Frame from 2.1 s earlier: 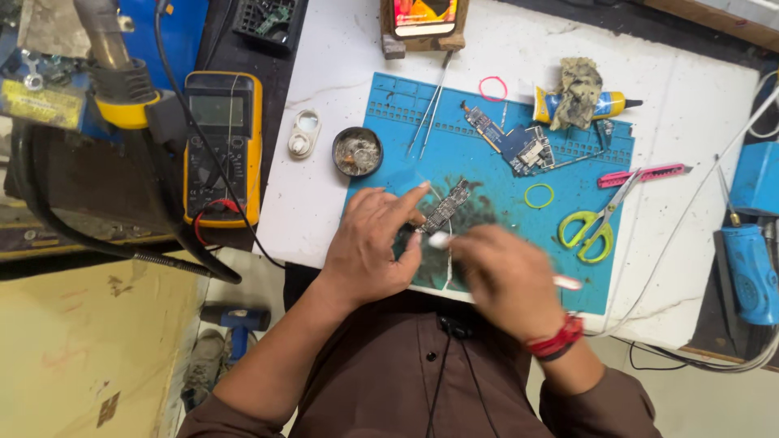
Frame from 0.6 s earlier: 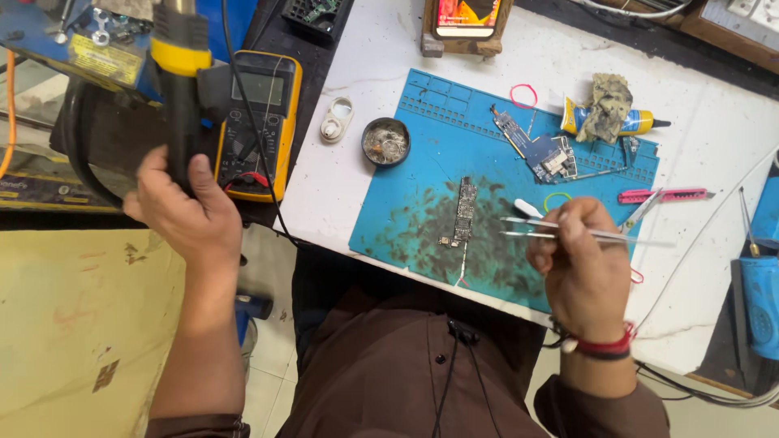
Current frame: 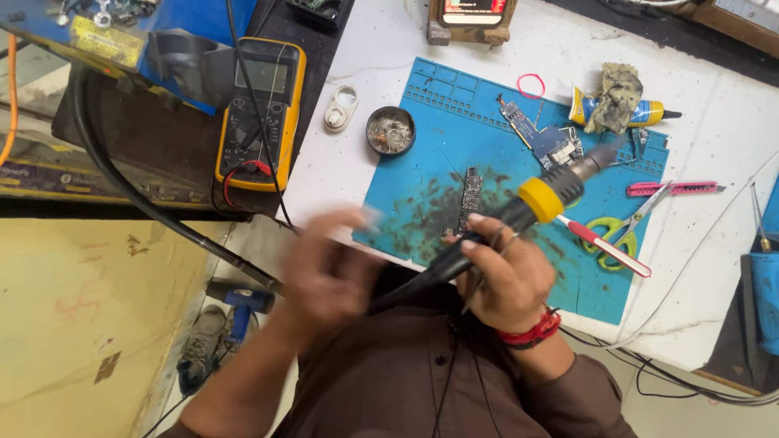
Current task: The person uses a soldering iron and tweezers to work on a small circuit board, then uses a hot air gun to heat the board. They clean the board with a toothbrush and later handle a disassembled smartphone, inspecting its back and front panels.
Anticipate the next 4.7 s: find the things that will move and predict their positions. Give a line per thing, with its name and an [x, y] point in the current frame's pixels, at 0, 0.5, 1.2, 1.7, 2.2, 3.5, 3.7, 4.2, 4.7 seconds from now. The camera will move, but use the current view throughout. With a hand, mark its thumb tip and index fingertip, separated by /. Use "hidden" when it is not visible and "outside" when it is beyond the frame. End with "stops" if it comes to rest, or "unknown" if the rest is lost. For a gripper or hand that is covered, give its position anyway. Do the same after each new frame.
small narrow circuit board: [470, 202] [470, 202] [476, 193] [480, 187] [471, 190] [470, 201] [472, 195] [475, 186] [473, 184]
metal tweezers: [484, 270] [496, 270] [438, 278] [517, 221] [509, 224] [504, 220] [497, 182] [500, 189] [538, 242]
black and yellow hot air gun: [526, 209] [530, 216] [483, 189] [401, 155] [395, 167] [389, 170] [380, 171] [372, 188] [390, 193]
left hand: [371, 244]/[356, 218] [188, 137]/[152, 99] [410, 288]/[395, 204] [319, 215]/[311, 170] [416, 149]/[402, 155] [388, 123]/[383, 150] [375, 126]/[373, 150] [364, 148]/[362, 171] [397, 159]/[393, 180]
right hand: [456, 247]/[471, 242] [459, 258]/[482, 248] [427, 236]/[432, 212] [462, 217]/[504, 196] [485, 220]/[494, 203] [485, 227]/[489, 200] [492, 208]/[479, 189] [480, 200]/[482, 173] [515, 239]/[526, 212]

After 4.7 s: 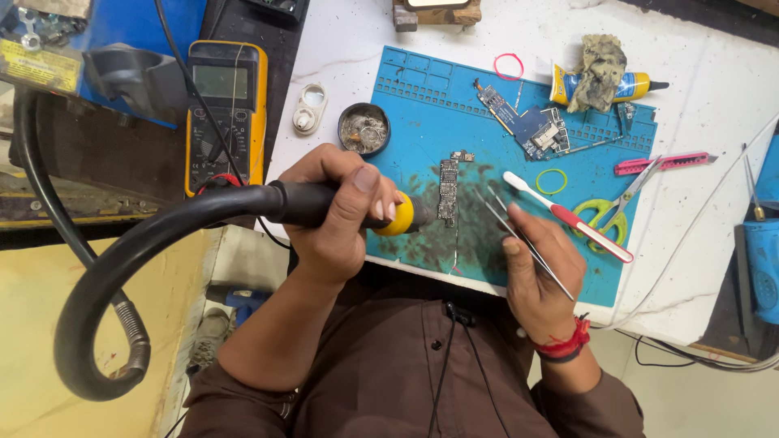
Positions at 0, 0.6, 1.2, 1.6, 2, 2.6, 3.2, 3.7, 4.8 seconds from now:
metal tweezers: [526, 245] [520, 254] [516, 254] stops
black and yellow hot air gun: [359, 208] [374, 216] [378, 215] [377, 216] [378, 216] [378, 216] [377, 216] [376, 220] [375, 212]
left hand: [364, 170]/[364, 192] [381, 180]/[377, 202] [383, 180]/[377, 205] [383, 181]/[377, 206] [383, 181]/[377, 206] [383, 181]/[377, 206] [383, 181]/[377, 206] [382, 184]/[376, 209] [383, 175]/[380, 200]
right hand: [505, 237]/[514, 208] [492, 252]/[498, 237] [490, 251]/[494, 239] stops

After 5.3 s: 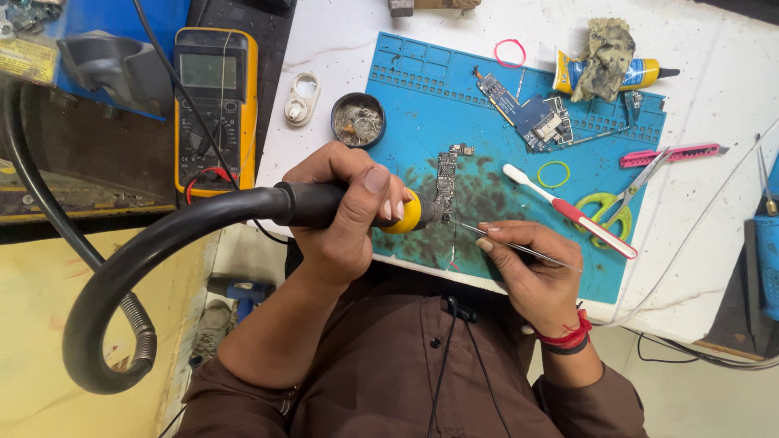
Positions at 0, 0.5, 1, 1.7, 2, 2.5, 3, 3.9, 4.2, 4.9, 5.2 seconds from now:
small narrow circuit board: [446, 183] [446, 183] [446, 183] [446, 183] [446, 183] [446, 183] [444, 183] [438, 209] [441, 209] [451, 199] [452, 200]
metal tweezers: [512, 245] [530, 235] [548, 235] [542, 235] [543, 234] [537, 235] [554, 237] [534, 239] [543, 235] [553, 227] [566, 232]
black and yellow hot air gun: [368, 208] [337, 225] [187, 239] [73, 87] [80, 73] [92, 72] stops
left hand: [374, 169]/[371, 193] [325, 190]/[326, 217] outside/[107, 272] outside/[92, 119] [9, 141]/[109, 120] [90, 175]/[160, 155] [418, 200]/[457, 167] [432, 221]/[433, 204] [438, 220]/[437, 201] [451, 215]/[435, 201] [449, 216]/[441, 192]
right hand: [486, 244]/[489, 231] [503, 229]/[510, 218] [520, 226]/[535, 214] [513, 228]/[527, 215] [512, 228]/[529, 214] [511, 228]/[529, 209] [532, 225]/[546, 208] [506, 226]/[512, 215] [517, 221]/[525, 211] [531, 217]/[544, 202] [560, 223]/[570, 201]

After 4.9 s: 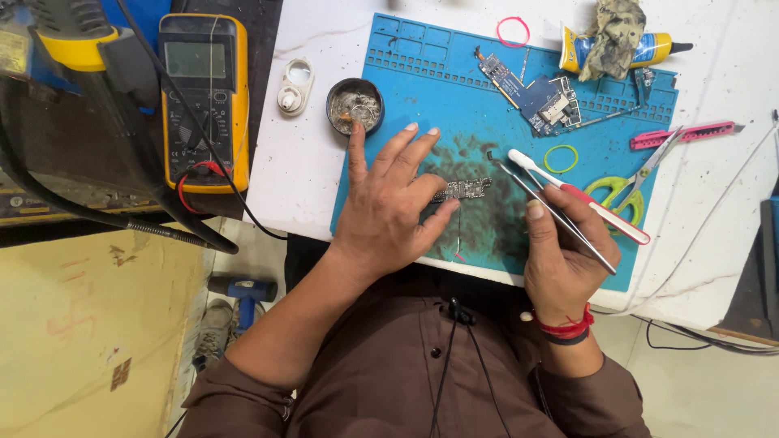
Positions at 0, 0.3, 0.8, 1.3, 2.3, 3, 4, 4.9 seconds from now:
red and white toothbrush: [577, 196] [577, 196] [600, 188] [606, 187] [611, 182] stops
metal tweezers: [559, 217] [573, 222] [646, 191] [652, 163] [653, 143] [629, 162] [342, 184] [416, 194]
dark soldering iron: hidden hidden hidden hidden [667, 176] [731, 238] [542, 97] [545, 266]
blue phone motherboard: [547, 102] [547, 102] [547, 102] [547, 102] [547, 102] [547, 102] [502, 93] [503, 90]
left hand: [454, 207]/[437, 192] [453, 208]/[444, 183] [370, 136]/[353, 100] outside [507, 432]/[552, 387] [496, 264]/[517, 217] [402, 209]/[392, 184] [462, 192]/[455, 178]
right hand: [537, 207]/[549, 192] [566, 212]/[576, 189] [595, 195]/[639, 178] [601, 196]/[661, 180] [614, 177]/[651, 169] [653, 228]/[686, 250] [493, 134]/[520, 105] [521, 236]/[535, 226]

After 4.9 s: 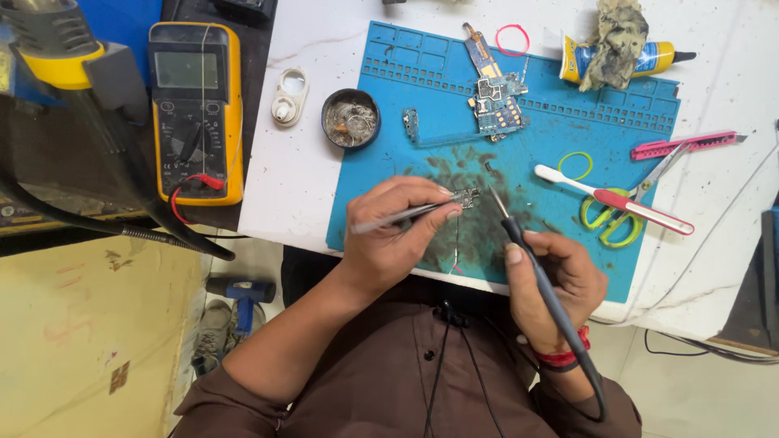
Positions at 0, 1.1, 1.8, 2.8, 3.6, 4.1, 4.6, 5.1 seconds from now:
right hand: [516, 251]/[531, 241] [505, 250]/[522, 247] [504, 250]/[520, 247] [504, 247]/[520, 243] [500, 249]/[516, 246] [497, 248]/[513, 245] [496, 248]/[512, 244] [501, 253]/[518, 250]

